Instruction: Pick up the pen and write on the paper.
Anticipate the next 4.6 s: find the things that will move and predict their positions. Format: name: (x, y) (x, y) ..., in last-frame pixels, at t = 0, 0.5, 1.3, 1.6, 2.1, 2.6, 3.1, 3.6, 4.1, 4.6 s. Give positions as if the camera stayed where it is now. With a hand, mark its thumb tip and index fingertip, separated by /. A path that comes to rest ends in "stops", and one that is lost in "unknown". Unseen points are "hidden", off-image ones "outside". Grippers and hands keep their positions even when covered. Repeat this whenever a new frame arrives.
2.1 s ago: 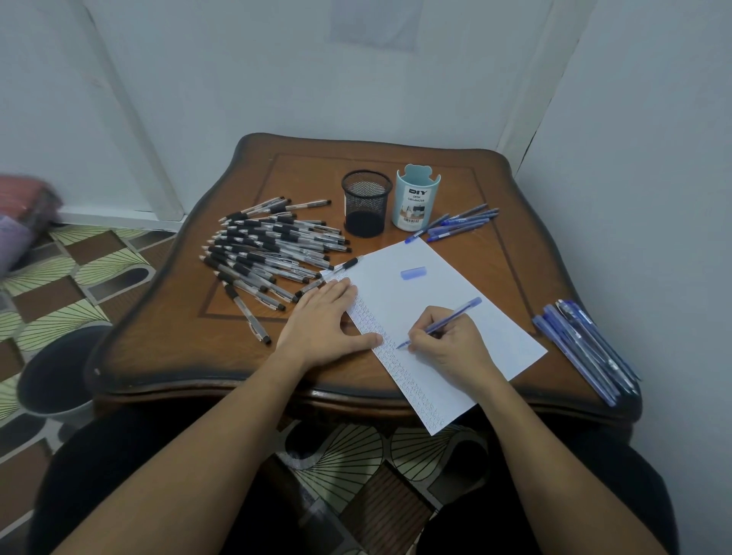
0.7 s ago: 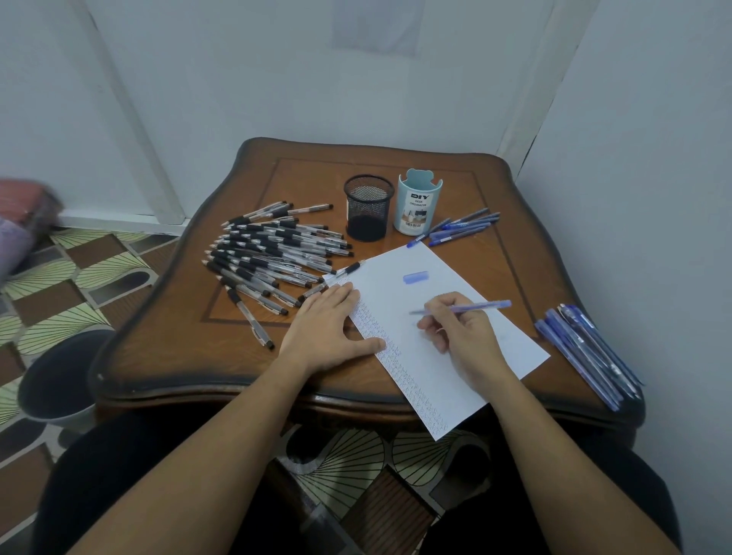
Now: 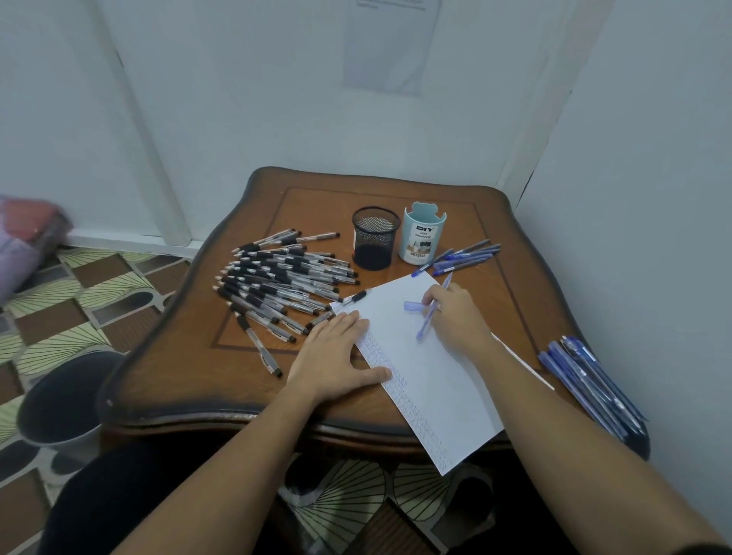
light blue stick pen: (435, 306) (399, 340) (406, 320) (400, 323) (403, 343) (555, 354) (565, 386) hidden hidden hidden
translucent blue pen cap: (415, 307) (377, 336) (368, 324) (365, 326) (371, 335) (531, 327) (539, 359) hidden hidden hidden
blue retractable pen: (460, 267) (460, 267) (460, 267) (460, 267) (460, 267) (460, 267) (460, 267) (460, 267) (457, 275) (458, 282)
left hand: (391, 368)/(369, 315) (368, 332)/(372, 337) (359, 321)/(367, 325) (354, 317)/(364, 324) (364, 321)/(369, 332) (381, 357)/(374, 331) (382, 358)/(367, 317) (386, 356)/(368, 313) (383, 355)/(369, 312) (384, 350)/(366, 309)
right hand: (434, 304)/(424, 302) (385, 333)/(378, 326) (404, 310)/(385, 314) (399, 311)/(377, 316) (407, 341)/(395, 330) (558, 362)/(547, 352) (572, 387)/(568, 383) (466, 294)/(453, 278) (450, 278)/(444, 277) (435, 282)/(440, 279)

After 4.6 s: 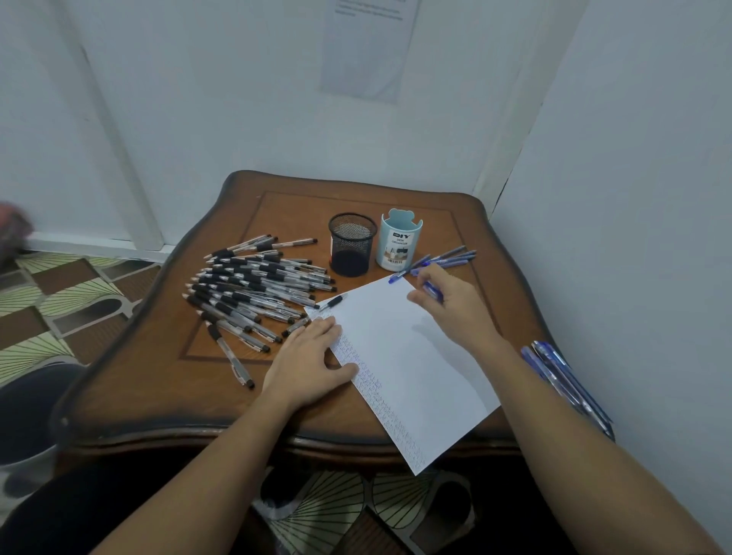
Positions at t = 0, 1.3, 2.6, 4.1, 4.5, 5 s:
blue retractable pen: (432, 289) (416, 361) (414, 360) (424, 349) (415, 339) (416, 335)
right hand: (410, 289)/(415, 286) (379, 365)/(385, 368) (384, 369)/(394, 380) (393, 347)/(396, 363) (393, 339)/(411, 307) (408, 334)/(417, 303)

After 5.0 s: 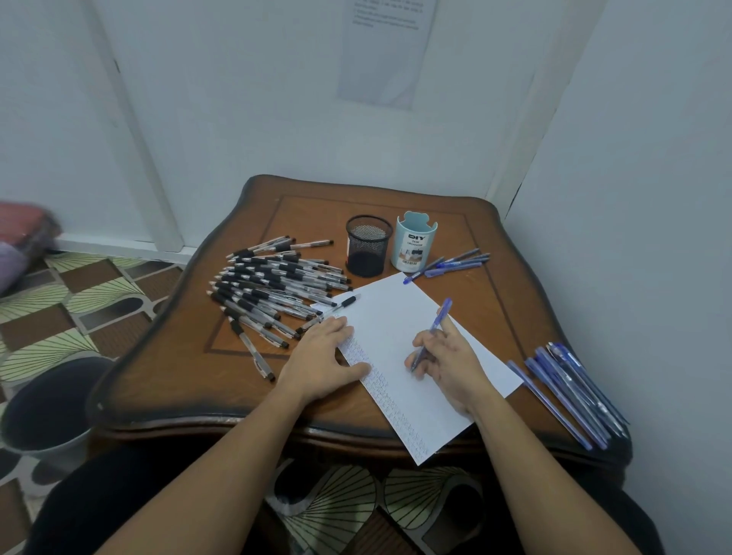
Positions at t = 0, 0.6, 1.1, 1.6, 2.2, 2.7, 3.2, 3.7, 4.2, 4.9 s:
blue retractable pen: (431, 333) (460, 323) (553, 383) hidden hidden hidden hidden hidden hidden hidden
blue retractable pen: (423, 270) (423, 270) (423, 270) (423, 270) (417, 277) (402, 255) (446, 304) (437, 332) (437, 324) (431, 358)
right hand: (423, 332)/(432, 302) (456, 322)/(451, 315) (558, 391)/(546, 381) (481, 325)/(480, 309) (414, 283)/(405, 280) (399, 258)/(393, 250) (464, 273)/(427, 287) (426, 306)/(430, 279) (457, 297)/(412, 319) (398, 370)/(395, 377)

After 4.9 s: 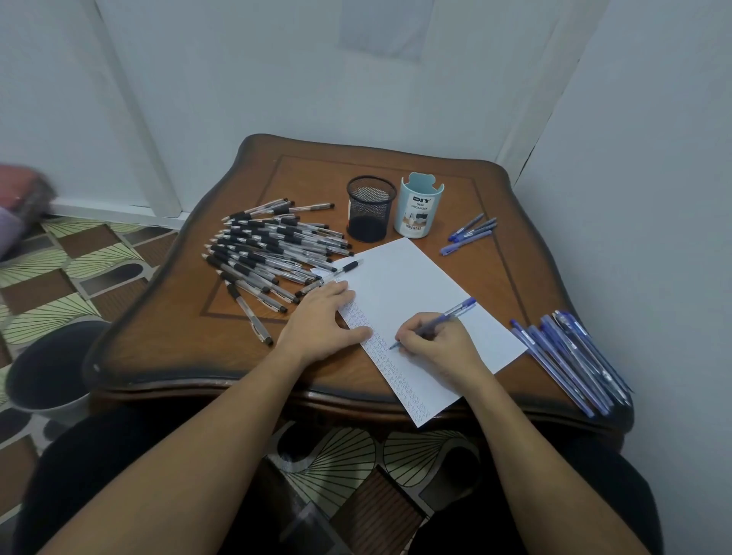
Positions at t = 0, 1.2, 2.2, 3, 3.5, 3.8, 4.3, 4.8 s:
blue retractable pen: (433, 323) (435, 329) (435, 330) (456, 307) (435, 303) (444, 293) (545, 321) hidden
right hand: (399, 335)/(396, 342) (403, 340)/(411, 349) (402, 338)/(411, 348) (428, 300)/(423, 316) (420, 306)/(442, 271) (431, 303)/(441, 275) (554, 346)/(552, 338) (515, 302)/(516, 282)

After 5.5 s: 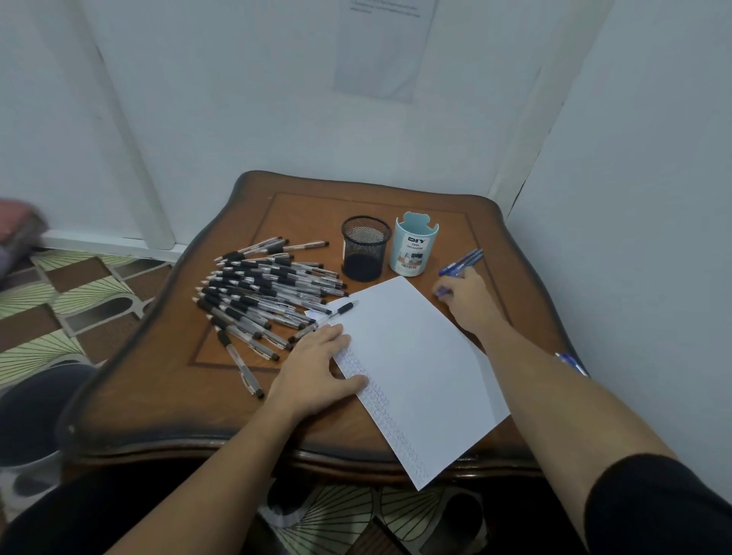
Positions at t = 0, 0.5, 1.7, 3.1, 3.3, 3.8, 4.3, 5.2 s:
light blue stick pen: (453, 286) (435, 302) (444, 379) (438, 385) (437, 386) (437, 385) (440, 386) (421, 331)
translucent blue pen cap: (441, 292) (422, 292) (410, 334) (410, 334) (410, 334) (410, 334) (410, 334) (401, 328)
right hand: (446, 293)/(442, 289) (426, 295)/(421, 306) (411, 371)/(401, 377) (406, 392)/(415, 401) (407, 392)/(416, 402) (405, 392)/(417, 402) (410, 392)/(420, 402) (423, 327)/(413, 328)

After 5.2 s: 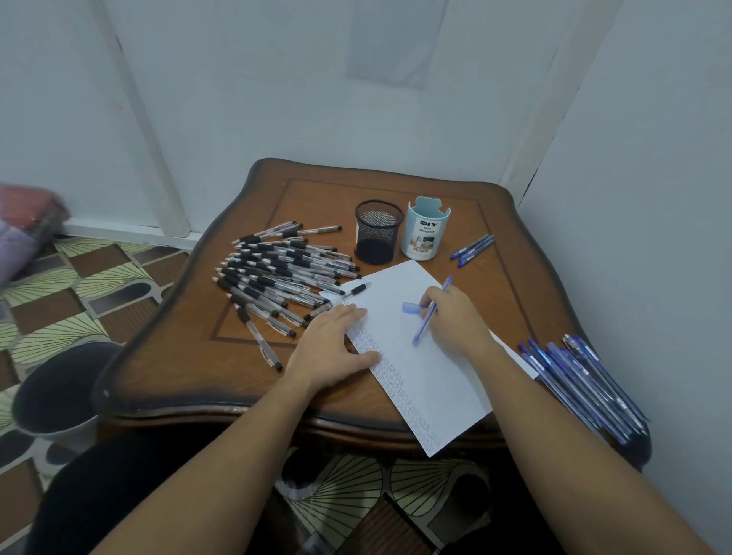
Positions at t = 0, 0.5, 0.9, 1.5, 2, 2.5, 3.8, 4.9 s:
light blue stick pen: (432, 310) (416, 313) (435, 308) (409, 319) (396, 322) (515, 328) hidden hidden
translucent blue pen cap: (413, 308) (368, 321) (366, 313) (372, 322) (369, 320) (492, 303) hidden hidden
blue retractable pen: (476, 252) (476, 252) (476, 252) (476, 252) (476, 252) (476, 252) (476, 251) (473, 301)
left hand: (381, 349)/(366, 303) (363, 319)/(368, 311) (362, 312)/(371, 307) (364, 320)/(373, 324) (363, 316)/(369, 317) (375, 337)/(365, 305) (370, 332)/(362, 304) (371, 333)/(364, 305)
right hand: (435, 308)/(424, 308) (392, 294)/(377, 293) (413, 295)/(410, 305) (405, 308)/(382, 317) (402, 320)/(401, 316) (518, 332)/(510, 328) (475, 270)/(463, 254) (460, 268)/(444, 269)

